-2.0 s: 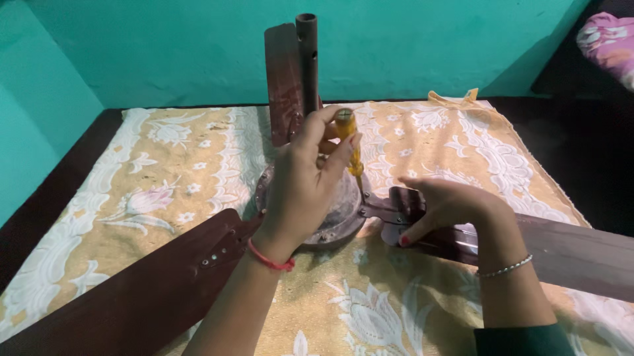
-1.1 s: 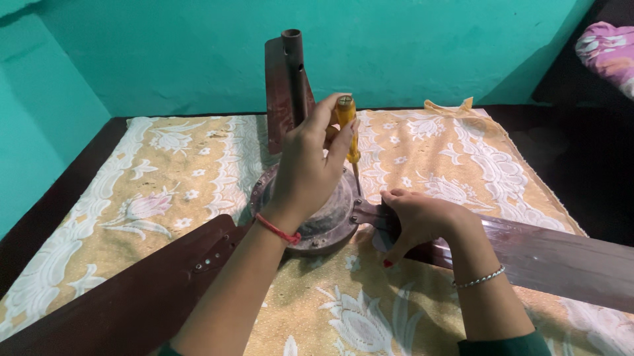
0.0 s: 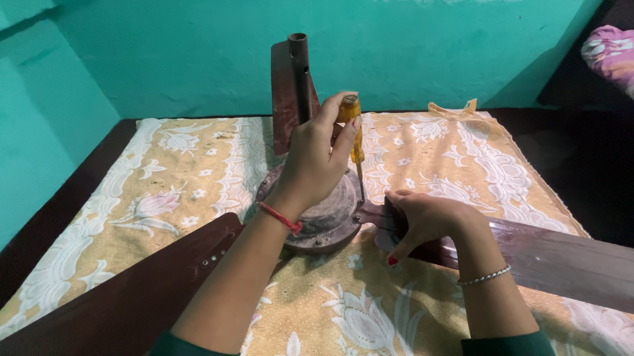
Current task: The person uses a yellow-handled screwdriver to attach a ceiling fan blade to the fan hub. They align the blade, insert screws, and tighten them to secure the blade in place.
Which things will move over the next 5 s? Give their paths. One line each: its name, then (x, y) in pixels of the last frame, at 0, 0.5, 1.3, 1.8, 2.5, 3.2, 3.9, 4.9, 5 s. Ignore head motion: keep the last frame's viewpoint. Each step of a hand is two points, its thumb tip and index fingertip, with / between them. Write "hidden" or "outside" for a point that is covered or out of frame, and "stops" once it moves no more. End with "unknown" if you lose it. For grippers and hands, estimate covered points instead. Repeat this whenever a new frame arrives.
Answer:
yellow-handled screwdriver: (356, 147) (360, 148) (364, 146) (361, 150) (358, 144) (360, 155) (365, 146) (371, 146) (371, 147)
left hand: (356, 122)/(353, 95) (361, 123)/(359, 91) (388, 99)/(367, 98) (390, 102)/(365, 98) (374, 101)/(362, 90) (352, 159)/(359, 143) (374, 126)/(377, 110) (385, 100)/(391, 87) (390, 97)/(394, 81)
right hand: (397, 266)/(392, 195) (396, 267)/(390, 194) (409, 284)/(395, 196) (407, 274)/(387, 198) (411, 274)/(388, 197) (410, 274)/(388, 197) (415, 274)/(386, 197) stops

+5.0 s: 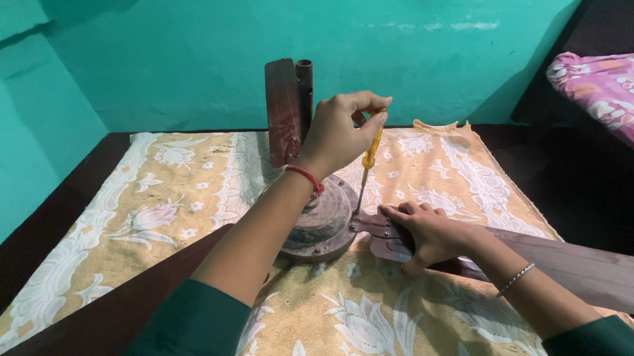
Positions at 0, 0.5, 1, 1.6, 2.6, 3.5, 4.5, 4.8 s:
left hand: (386, 113)/(390, 99) (382, 110)/(383, 105) (391, 112)/(390, 102) (383, 110)/(380, 103) (388, 107)/(385, 103) (383, 109)/(382, 94) (377, 110)/(376, 103) (373, 110)/(375, 102)

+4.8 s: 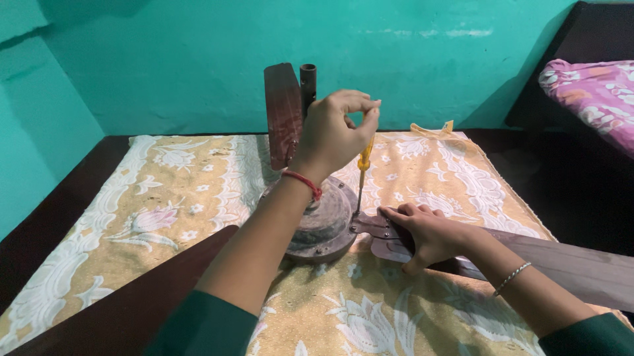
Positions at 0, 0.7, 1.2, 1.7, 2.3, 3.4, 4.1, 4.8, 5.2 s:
left hand: (375, 112)/(377, 105) (387, 111)/(381, 107) (389, 114)/(378, 114) (387, 112)/(375, 112) (382, 113)/(389, 107) (390, 117)/(392, 100) (384, 110)/(380, 110) (389, 116)/(382, 113) (389, 112)/(385, 106)

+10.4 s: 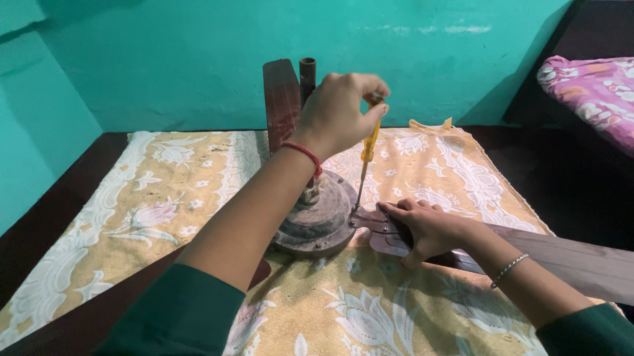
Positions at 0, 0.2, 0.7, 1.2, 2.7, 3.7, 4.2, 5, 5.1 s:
yellow-handled screwdriver: (368, 152) (367, 153) (366, 152) (368, 151) (368, 152) (342, 153) (332, 160) (332, 167) (331, 168)
small metal screw: (355, 209) (355, 209) (355, 209) (355, 209) (355, 209) (355, 209) (383, 198) (420, 183) (425, 187)
left hand: (386, 106)/(386, 98) (387, 107)/(380, 102) (382, 103)/(390, 98) (389, 103)/(385, 99) (389, 97)/(380, 99) (338, 128)/(335, 114) (328, 145)/(325, 131) (327, 155)/(322, 142) (327, 157)/(322, 145)
right hand: (412, 269)/(381, 203) (413, 268)/(381, 203) (412, 268)/(381, 203) (413, 268)/(380, 203) (412, 268)/(381, 204) (402, 263)/(382, 201) (378, 216)/(370, 213) (429, 185)/(422, 179) (434, 189)/(428, 181)

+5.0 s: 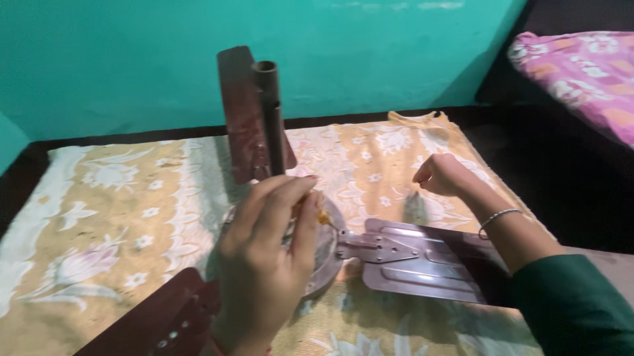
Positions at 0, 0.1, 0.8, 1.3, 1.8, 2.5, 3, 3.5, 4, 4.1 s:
yellow-handled screwdriver: (323, 216) (321, 215) (298, 211) (257, 215) (306, 219) (334, 220) (352, 228) (354, 229) (346, 227) (346, 228)
small metal screw: (414, 184) (419, 188) (440, 202) stops
left hand: (314, 199)/(306, 182) (315, 200)/(307, 184) (282, 188)/(274, 171) (227, 177)/(221, 152) (296, 185)/(283, 160) (343, 162)/(316, 143) (365, 185)/(336, 184) (369, 184)/(337, 186) (358, 177)/(326, 186) (357, 177)/(325, 184)
right hand: (423, 184)/(414, 177) (428, 187)/(420, 178) (392, 270)/(390, 213) (397, 312)/(375, 220) (396, 316)/(371, 219) (398, 312)/(375, 218) stops

